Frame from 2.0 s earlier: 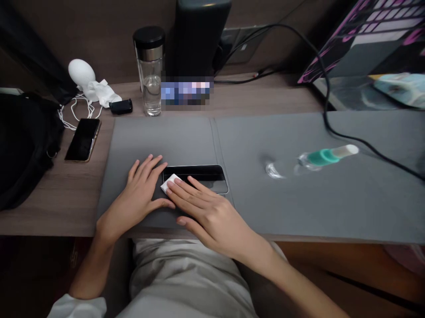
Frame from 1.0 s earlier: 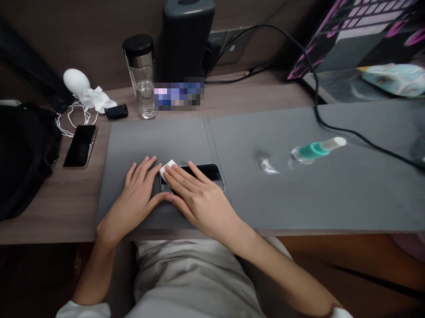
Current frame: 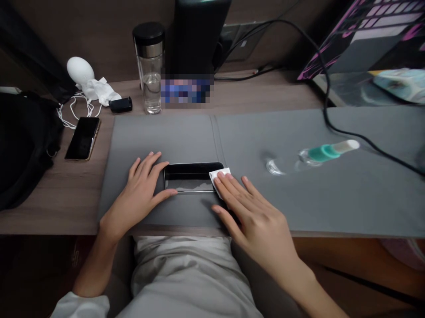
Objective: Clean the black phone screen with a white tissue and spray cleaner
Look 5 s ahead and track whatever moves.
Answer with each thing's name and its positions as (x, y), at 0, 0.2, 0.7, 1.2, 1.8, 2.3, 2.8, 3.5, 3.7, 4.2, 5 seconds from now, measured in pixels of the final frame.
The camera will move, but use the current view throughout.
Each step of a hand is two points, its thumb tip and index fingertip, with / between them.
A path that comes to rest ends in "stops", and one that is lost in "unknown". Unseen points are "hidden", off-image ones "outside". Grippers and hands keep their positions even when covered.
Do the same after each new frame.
folded white tissue: (220, 178) (219, 183) (216, 177) (208, 168) (214, 166) (209, 166) (196, 165) (183, 179) (174, 170) (170, 174) (170, 173)
right hand: (216, 205)/(216, 178) (215, 208)/(215, 182) (210, 205)/(214, 178) (201, 193)/(202, 164) (209, 188)/(208, 162) (203, 191)/(203, 162) (192, 192)/(190, 165) (178, 211)/(176, 182) (170, 199)/(166, 174) (169, 201)/(163, 179) (165, 203)/(157, 181)

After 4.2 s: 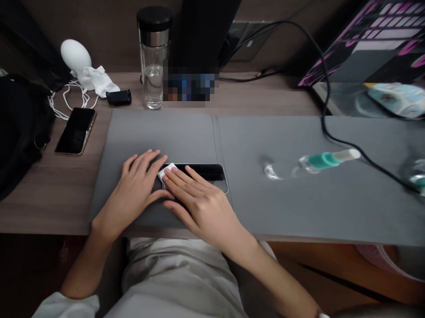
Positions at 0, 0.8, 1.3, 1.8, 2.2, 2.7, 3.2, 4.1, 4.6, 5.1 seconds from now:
folded white tissue: (167, 174) (168, 173) (176, 184) (205, 181) (209, 180) (212, 169) (216, 174) (213, 168) (214, 168) (214, 179)
left hand: (167, 188)/(168, 160) (170, 197)/(170, 162) (175, 200)/(169, 163) (177, 195)/(169, 162) stops
right hand: (165, 202)/(160, 178) (161, 204)/(154, 181) (184, 203)/(169, 192) (216, 195)/(200, 187) (218, 192)/(206, 185) (214, 186)/(209, 171) (217, 187)/(210, 180) (212, 186)/(206, 166) (214, 186)/(207, 168) (222, 193)/(207, 187)

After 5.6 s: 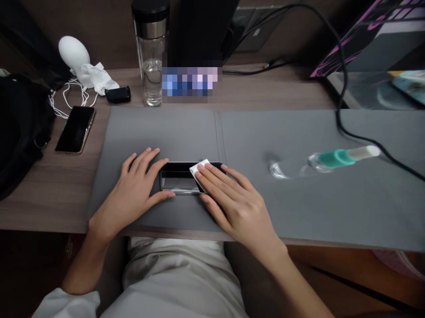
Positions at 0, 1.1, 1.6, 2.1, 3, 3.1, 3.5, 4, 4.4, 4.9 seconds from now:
folded white tissue: (201, 170) (208, 167) (211, 178) (209, 168) (201, 178) (194, 176) (200, 172) (205, 169) (195, 169) (190, 180)
right hand: (204, 194)/(194, 173) (210, 188)/(203, 169) (213, 194)/(204, 186) (212, 187)/(202, 169) (206, 199)/(194, 183) (199, 203)/(187, 181) (199, 200)/(195, 174) (204, 193)/(199, 171) (196, 196)/(190, 171) (192, 211)/(186, 186)

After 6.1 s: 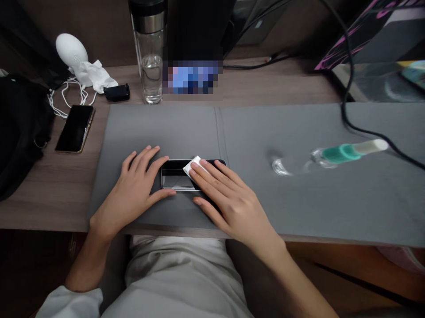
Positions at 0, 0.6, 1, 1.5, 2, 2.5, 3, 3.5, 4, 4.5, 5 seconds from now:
folded white tissue: (193, 168) (193, 168) (193, 167) (193, 167) (189, 166) (169, 164) (163, 176) (183, 181) (207, 166) (214, 169) (198, 176)
left hand: (177, 192)/(168, 158) (177, 192)/(168, 159) (176, 192)/(168, 158) (177, 192)/(167, 159) (176, 193)/(167, 159) (174, 191)/(166, 155) (168, 188)/(165, 157) (176, 192)/(167, 158) stops
right hand: (196, 197)/(188, 170) (195, 197)/(189, 168) (195, 197)/(188, 169) (194, 197)/(187, 170) (187, 200)/(182, 166) (163, 208)/(163, 167) (162, 224)/(156, 183) (195, 213)/(181, 186) (210, 199)/(205, 167) (201, 203)/(211, 167) (181, 218)/(193, 175)

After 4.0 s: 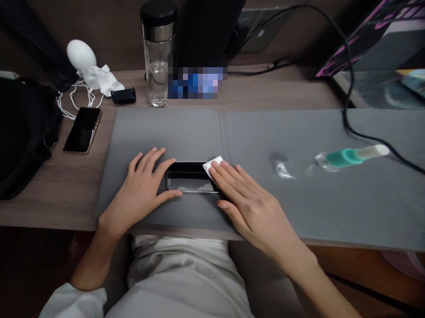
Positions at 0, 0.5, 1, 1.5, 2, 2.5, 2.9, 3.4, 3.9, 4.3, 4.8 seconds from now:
folded white tissue: (214, 168) (220, 170) (205, 176) (175, 163) (199, 182) (221, 164) (230, 180) (252, 180) (276, 180) stops
left hand: (181, 192)/(173, 161) (182, 192)/(174, 160) (182, 192)/(174, 161) (175, 192)/(171, 154) (179, 195)/(175, 160) (180, 194)/(173, 161) (180, 194)/(173, 162) (180, 192)/(182, 170) stops
right hand: (215, 200)/(211, 168) (206, 204)/(218, 168) (187, 218)/(200, 176) (160, 205)/(167, 166) (197, 213)/(195, 187) (218, 186)/(213, 161) (237, 197)/(226, 181) (234, 190)/(228, 168) (216, 190)/(214, 166) (214, 191)/(213, 167) (215, 190)/(209, 170)

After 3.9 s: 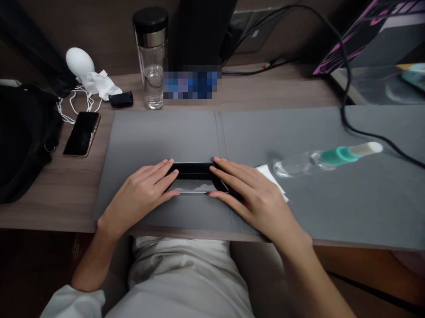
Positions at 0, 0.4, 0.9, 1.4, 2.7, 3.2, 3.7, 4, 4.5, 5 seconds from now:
left hand: (177, 192)/(178, 173) (177, 192)/(179, 172) (177, 191)/(178, 172) (174, 189)/(179, 173) (174, 188)/(179, 173) (173, 187)/(179, 172) (174, 185)/(180, 171) (175, 187)/(181, 172) (183, 196)/(179, 162) (177, 196)/(169, 163)
right hand: (213, 191)/(209, 167) (211, 191)/(208, 168) (211, 191)/(203, 170) (213, 192)/(203, 175) (212, 191)/(204, 179) (213, 188)/(213, 164) (213, 187)/(236, 145) (214, 186)/(234, 146) (214, 188)/(237, 146) (212, 189)/(231, 148)

